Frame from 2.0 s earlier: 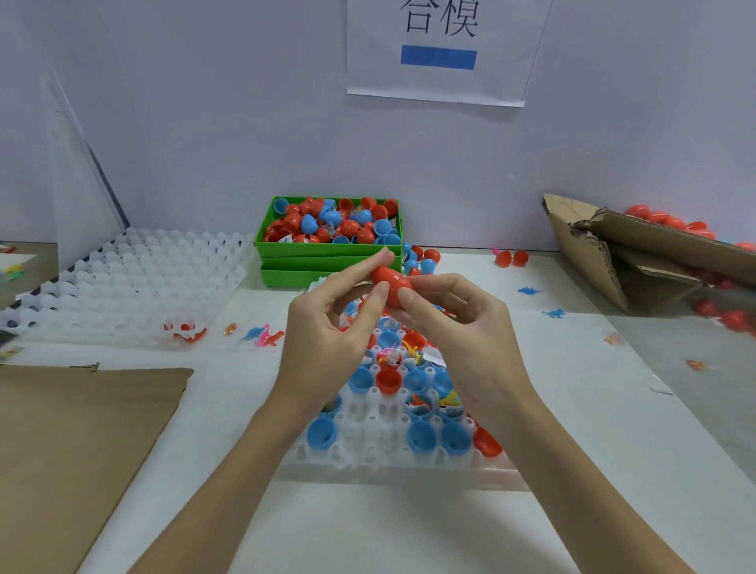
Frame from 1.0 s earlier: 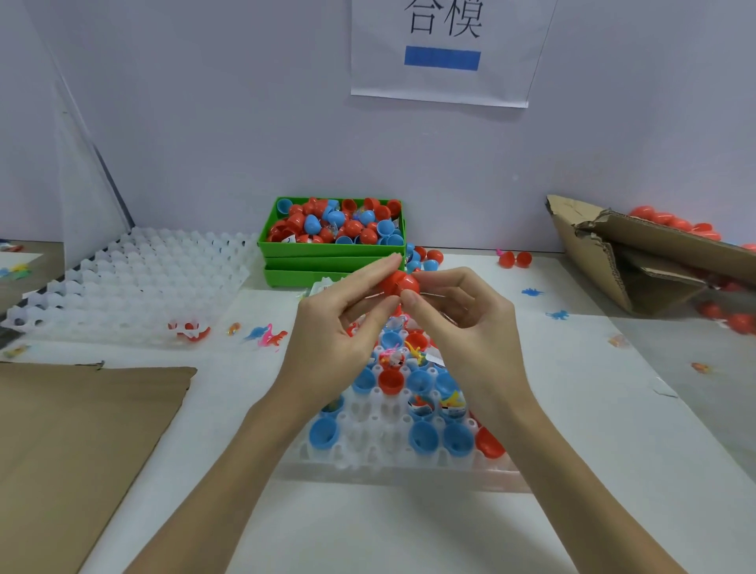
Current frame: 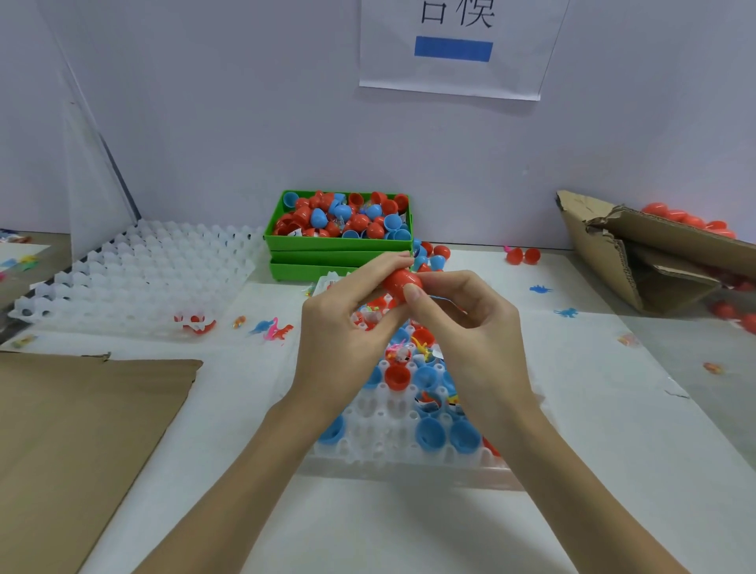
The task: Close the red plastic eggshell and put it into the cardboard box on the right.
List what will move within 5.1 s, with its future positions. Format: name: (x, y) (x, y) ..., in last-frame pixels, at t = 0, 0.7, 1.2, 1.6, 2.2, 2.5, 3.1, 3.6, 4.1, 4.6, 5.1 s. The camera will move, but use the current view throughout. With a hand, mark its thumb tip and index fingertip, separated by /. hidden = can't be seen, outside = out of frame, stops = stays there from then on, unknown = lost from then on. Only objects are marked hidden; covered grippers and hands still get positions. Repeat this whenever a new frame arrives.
left hand: (417, 299)/(404, 251) (416, 299)/(402, 260) (415, 302)/(403, 250) (426, 299)/(421, 268) (435, 302)/(428, 272) (426, 300)/(406, 260) (422, 305)/(408, 262) (414, 288)/(408, 250) (420, 292)/(414, 274) (388, 273)/(421, 260) (394, 277)/(421, 267)
right hand: (413, 286)/(415, 272) (399, 299)/(411, 287) (413, 285)/(383, 277) (414, 289)/(389, 284) (412, 299)/(386, 278) (410, 286)/(390, 285) (421, 283)/(391, 293) (413, 280)/(380, 281) (413, 291)/(380, 293) (401, 295)/(407, 269) (411, 294)/(407, 281)

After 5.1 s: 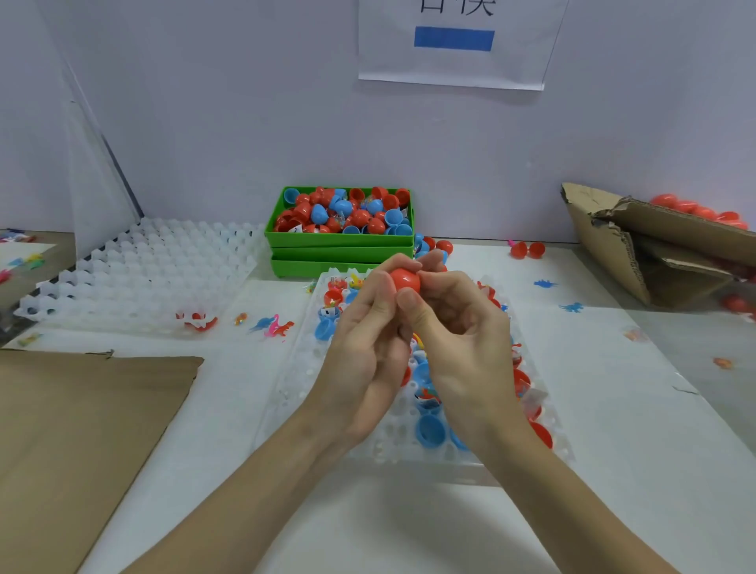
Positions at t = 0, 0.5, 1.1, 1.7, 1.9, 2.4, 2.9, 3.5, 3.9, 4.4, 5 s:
red plastic eggshell: (404, 284) (411, 285) (409, 289) (434, 277) (493, 257) hidden hidden hidden hidden hidden hidden
red plastic eggshell: (406, 373) (406, 373) (406, 373) (406, 373) (406, 373) (406, 373) (401, 352) (418, 310) (415, 296) (419, 289) (408, 290)
left hand: (390, 273)/(420, 262) (393, 282)/(413, 258) (389, 275)/(413, 267) (371, 259)/(406, 267) (342, 257)/(387, 285) (354, 258)/(388, 296) (422, 369)/(403, 384) (413, 338)/(416, 333) (417, 310)/(400, 290) (411, 294)/(413, 262) (392, 281)/(406, 262)
right hand: (408, 290)/(405, 276) (395, 300)/(413, 259) (396, 303)/(417, 250) (428, 277)/(430, 255) (499, 247)/(485, 247) (570, 213)/(556, 213) (499, 286)/(470, 282) (455, 295)/(439, 276) (434, 285)/(420, 278) (416, 309)/(423, 276) (407, 307)/(414, 269)

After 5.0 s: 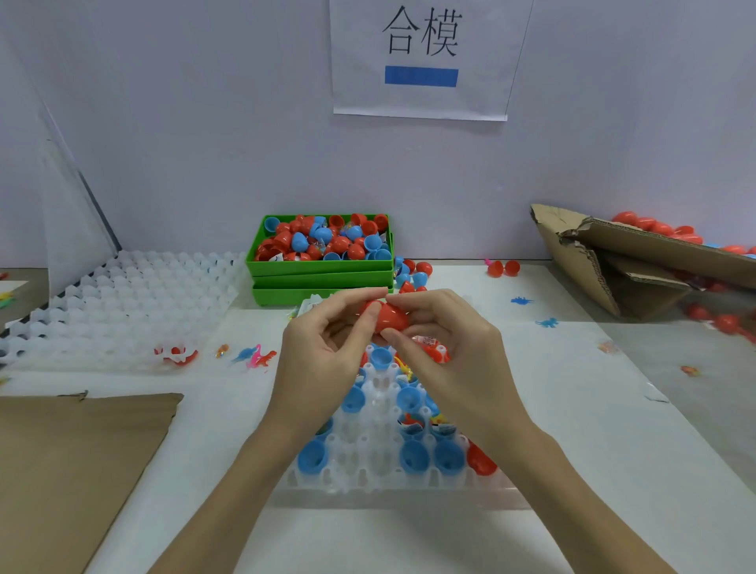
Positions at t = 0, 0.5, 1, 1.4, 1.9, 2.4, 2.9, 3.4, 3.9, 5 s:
red plastic eggshell: (385, 318) (395, 309) (393, 313) (392, 305) (392, 315) (394, 307) (393, 307) (394, 309) (394, 314) (404, 323)
left hand: (370, 309)/(383, 289) (387, 325)/(388, 275) (388, 336)/(381, 295) (392, 330)/(381, 295) (392, 336)/(382, 293) (395, 328)/(382, 286) (393, 330)/(382, 289) (397, 329)/(385, 298) (398, 334)/(386, 302) (394, 340)/(387, 301)
right hand: (385, 333)/(391, 296) (402, 318)/(399, 286) (406, 323)/(400, 284) (409, 312)/(404, 280) (405, 322)/(402, 287) (409, 317)/(409, 279) (408, 319)/(408, 279) (410, 315)/(408, 282) (412, 313)/(405, 287) (393, 328)/(384, 316)

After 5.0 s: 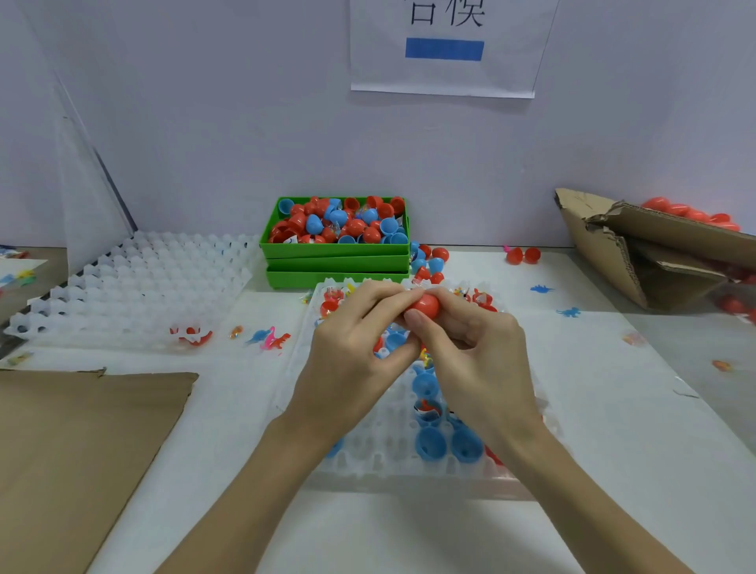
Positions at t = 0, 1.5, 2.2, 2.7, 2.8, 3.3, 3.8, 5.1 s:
red plastic eggshell: (423, 308) (434, 314) (431, 304) (421, 307) (421, 307) (421, 308) (412, 306) (407, 299)
left hand: (412, 325)/(407, 284) (453, 322)/(438, 290) (392, 283)/(422, 270) (404, 294)/(429, 296) (403, 292)/(431, 288) (401, 297)/(427, 298) (397, 292)/(444, 301) (390, 283)/(435, 290)
right hand: (412, 313)/(403, 300) (427, 295)/(376, 307) (410, 312)/(414, 279) (396, 325)/(419, 269) (396, 322)/(413, 265) (400, 324)/(409, 285) (396, 323)/(415, 272) (421, 306)/(420, 262)

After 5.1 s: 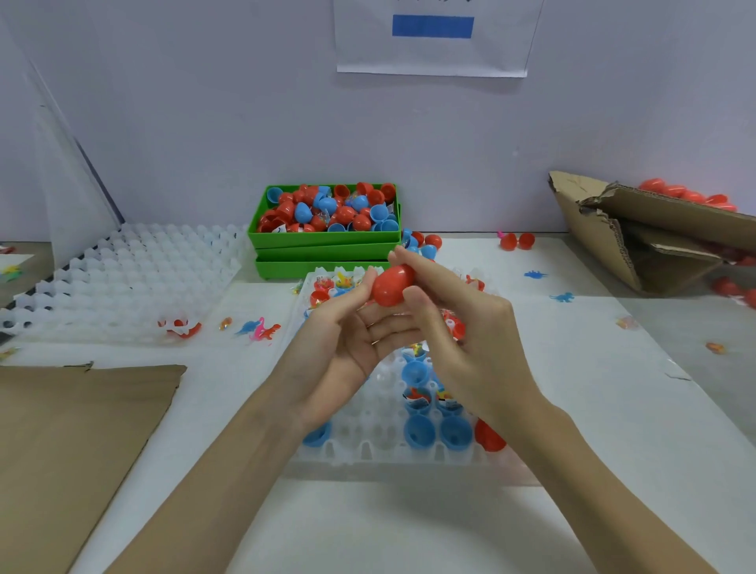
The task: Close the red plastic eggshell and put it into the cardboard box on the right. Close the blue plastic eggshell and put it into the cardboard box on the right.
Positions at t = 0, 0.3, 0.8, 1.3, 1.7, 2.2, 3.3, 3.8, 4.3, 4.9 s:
red plastic eggshell: (392, 285) (400, 286) (404, 282) (403, 285) (343, 245) hidden hidden hidden hidden hidden
blue plastic eggshell: (356, 367) (356, 367) (356, 367) (356, 367) (356, 367) (356, 367) (366, 320) (376, 291) stops
left hand: (375, 269)/(422, 276) (374, 265)/(394, 284) (388, 279)/(392, 277) (392, 283)/(396, 278) (351, 240)/(347, 244) (351, 231)/(351, 239) (354, 300)/(366, 291) (365, 290)/(377, 270) (367, 292)/(372, 280) (367, 302)/(382, 273)
right hand: (406, 292)/(405, 247) (419, 283)/(413, 264) (427, 279)/(417, 263) (424, 280)/(419, 267) (475, 253)/(455, 242) (468, 270)/(447, 270) (391, 333)/(379, 315) (389, 301)/(388, 274) stops

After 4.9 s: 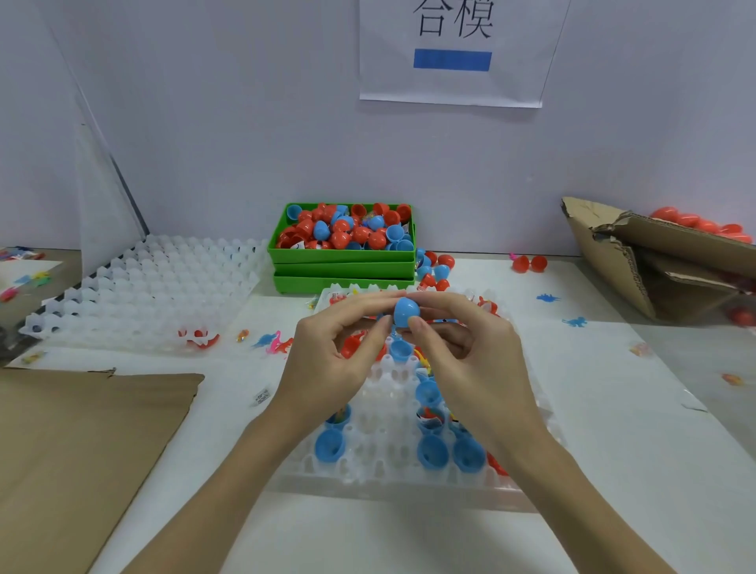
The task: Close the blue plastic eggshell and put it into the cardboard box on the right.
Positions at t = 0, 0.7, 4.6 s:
left hand: (385, 321)/(400, 294) (383, 308)/(394, 295) (396, 318)/(430, 312)
right hand: (409, 324)/(408, 295) (416, 312)/(411, 291) (406, 331)/(391, 311)

